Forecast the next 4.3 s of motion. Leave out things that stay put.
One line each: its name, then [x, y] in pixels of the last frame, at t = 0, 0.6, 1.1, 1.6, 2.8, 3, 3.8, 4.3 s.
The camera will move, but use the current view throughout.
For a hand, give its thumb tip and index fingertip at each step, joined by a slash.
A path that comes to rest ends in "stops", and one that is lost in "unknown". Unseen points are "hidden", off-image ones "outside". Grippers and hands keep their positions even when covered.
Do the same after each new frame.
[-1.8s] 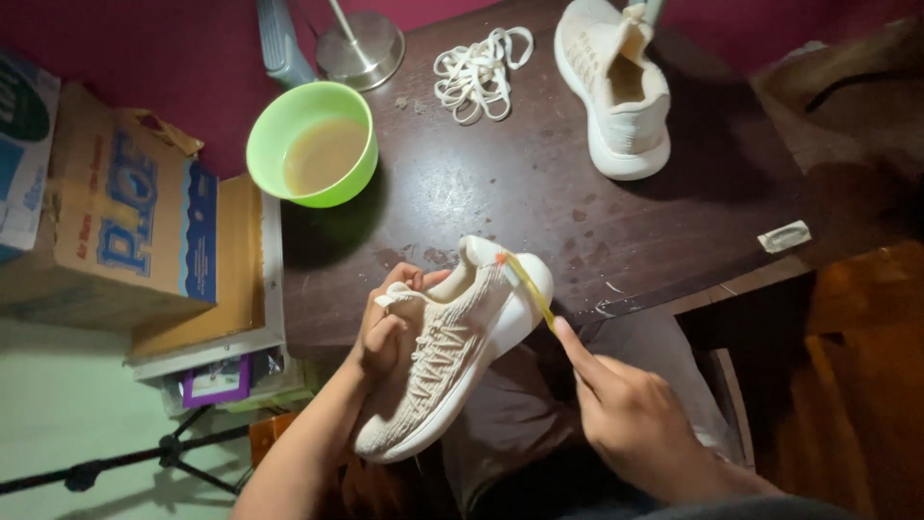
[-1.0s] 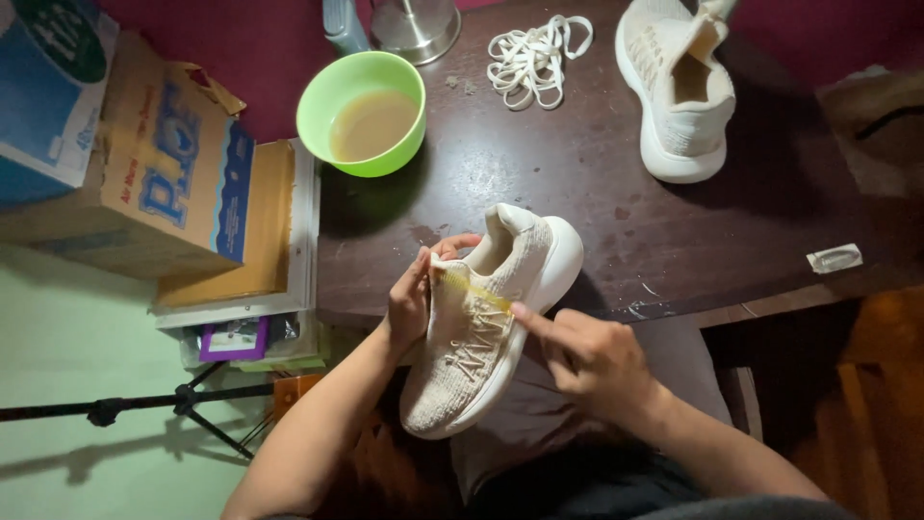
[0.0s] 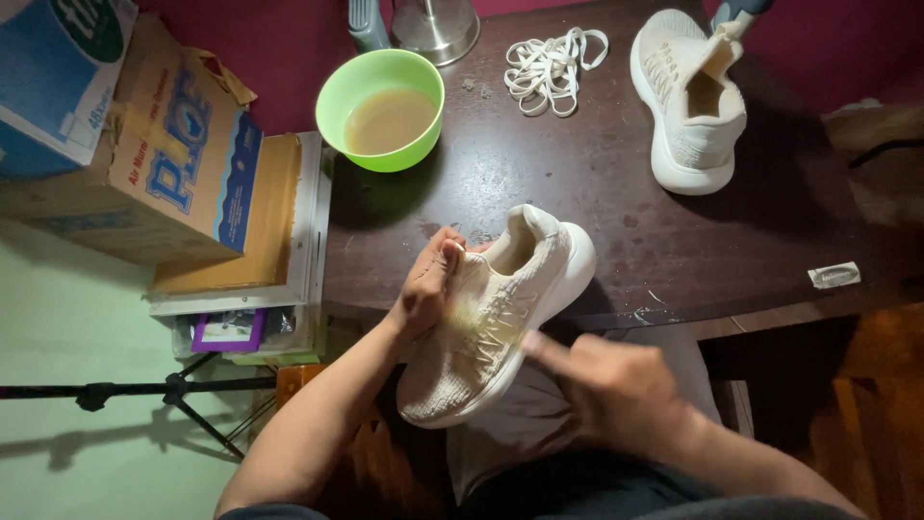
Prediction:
cream knit sneaker: [492, 318] [487, 316] [489, 318] [487, 316] [487, 316] [479, 300] stops
yellow toothbrush: [488, 326] [473, 345] [490, 331] [509, 289] [522, 263] [538, 267] [512, 287] [501, 259]
left hand: [450, 239]/[457, 260] [440, 233]/[454, 256] [443, 236]/[450, 257] [440, 236]/[447, 258] [444, 239]/[450, 255] [463, 263]/[463, 265] [481, 268]/[452, 247] [469, 267]/[426, 237]
right hand: [568, 373]/[530, 336] [569, 364]/[525, 332] [565, 379]/[522, 347] [563, 398]/[528, 335] [578, 331]/[549, 294] [599, 355]/[575, 296] [579, 348]/[544, 302] [574, 335]/[532, 279]

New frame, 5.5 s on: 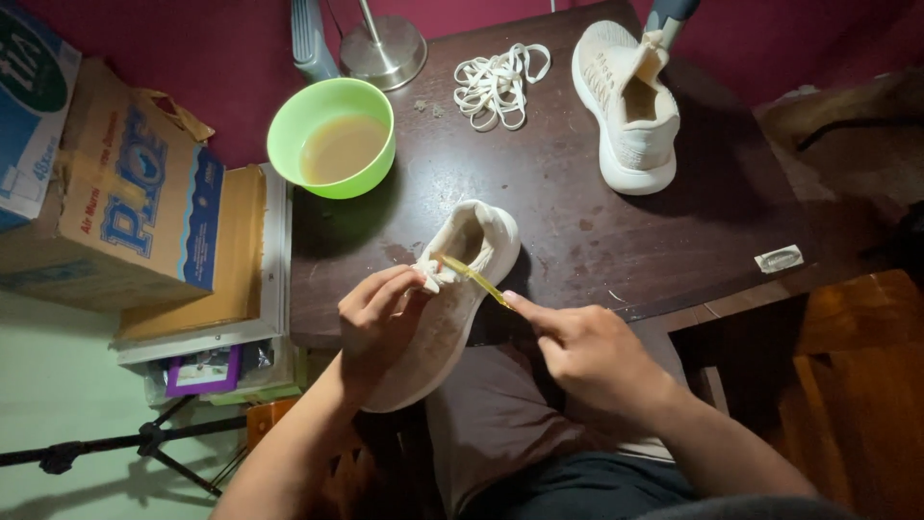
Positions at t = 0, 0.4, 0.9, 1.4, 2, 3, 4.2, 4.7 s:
yellow toothbrush: [478, 279] [492, 235] [498, 223] [531, 206] [506, 276] [479, 273] [475, 271] [466, 253]
left hand: [432, 282]/[424, 281] [431, 282]/[431, 282] [430, 280]/[430, 279] [431, 282]/[428, 279] [438, 287]/[426, 272] [467, 303]/[423, 258] [453, 296]/[437, 257] [459, 298]/[435, 263]
right hand: [557, 339]/[510, 293] [555, 309]/[509, 264] [562, 298]/[519, 253] [588, 282]/[549, 245] [584, 304]/[562, 290] [550, 295]/[519, 295] [504, 246]/[489, 265] [504, 222]/[493, 242]

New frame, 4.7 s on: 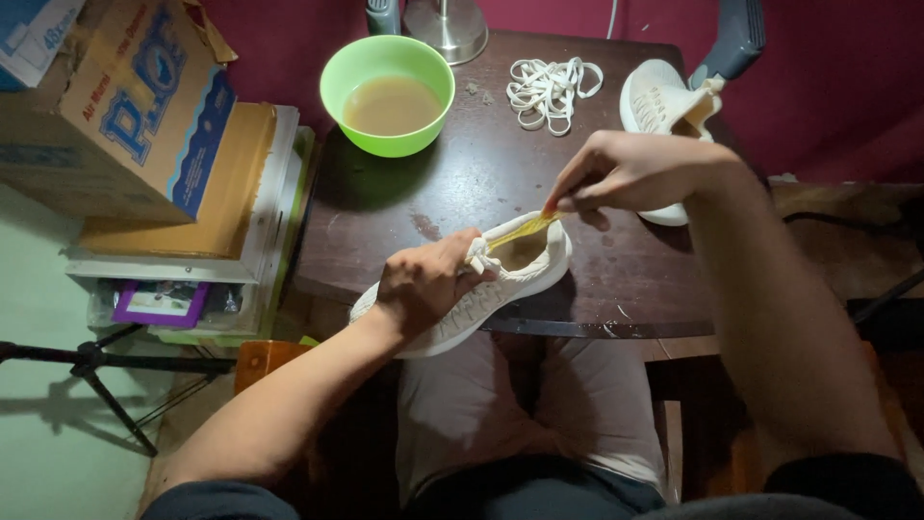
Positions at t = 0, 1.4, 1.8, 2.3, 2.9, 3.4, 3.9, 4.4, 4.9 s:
yellow toothbrush: [517, 233] [541, 262] [548, 268] [567, 240] [535, 218] [516, 232] [494, 234] [546, 191] [564, 202]
left hand: [493, 275]/[476, 237] [493, 283]/[483, 231] [489, 280]/[483, 231] [484, 271]/[481, 231] [490, 272]/[482, 228] [491, 273]/[486, 231] [491, 273]/[487, 227] [485, 273]/[476, 219] [484, 274]/[474, 216]
right hand: [563, 210]/[544, 228] [597, 273]/[563, 266] [618, 293]/[572, 275] [623, 249]/[603, 254] [598, 210]/[599, 217] [572, 229]/[574, 233] [543, 215]/[547, 230] [606, 180]/[564, 179] [635, 253]/[589, 214]

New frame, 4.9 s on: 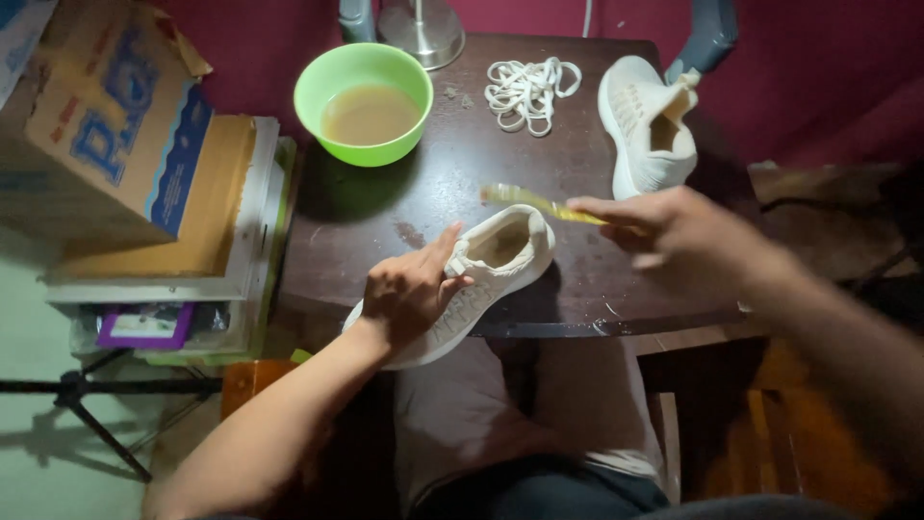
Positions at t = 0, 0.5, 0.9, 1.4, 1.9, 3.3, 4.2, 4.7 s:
yellow toothbrush: [546, 207] [487, 262] [490, 264] [538, 249] [536, 251] [574, 252] [507, 282] [505, 273]
right hand: [619, 255]/[571, 217] [538, 342]/[510, 288] [556, 328]/[520, 277] [573, 338]/[541, 283] [616, 321]/[579, 258] [618, 321]/[598, 279] [573, 351]/[540, 293] [563, 352]/[529, 298]

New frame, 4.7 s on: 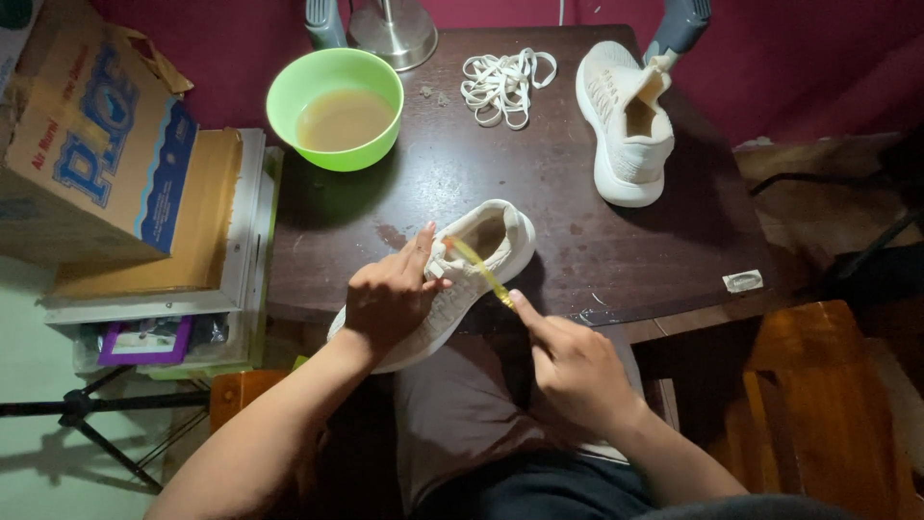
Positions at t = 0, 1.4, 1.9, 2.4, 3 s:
yellow toothbrush: [484, 270] [505, 270] [576, 236] [536, 301] [517, 335]
left hand: [452, 280]/[432, 223] [450, 278]/[429, 233] [442, 343]/[436, 228] [414, 301]/[459, 263] [429, 301]/[471, 271]
right hand: [546, 345]/[509, 293] [568, 340]/[534, 282] [637, 299]/[613, 257] [608, 368]/[571, 309] [564, 367]/[528, 320]

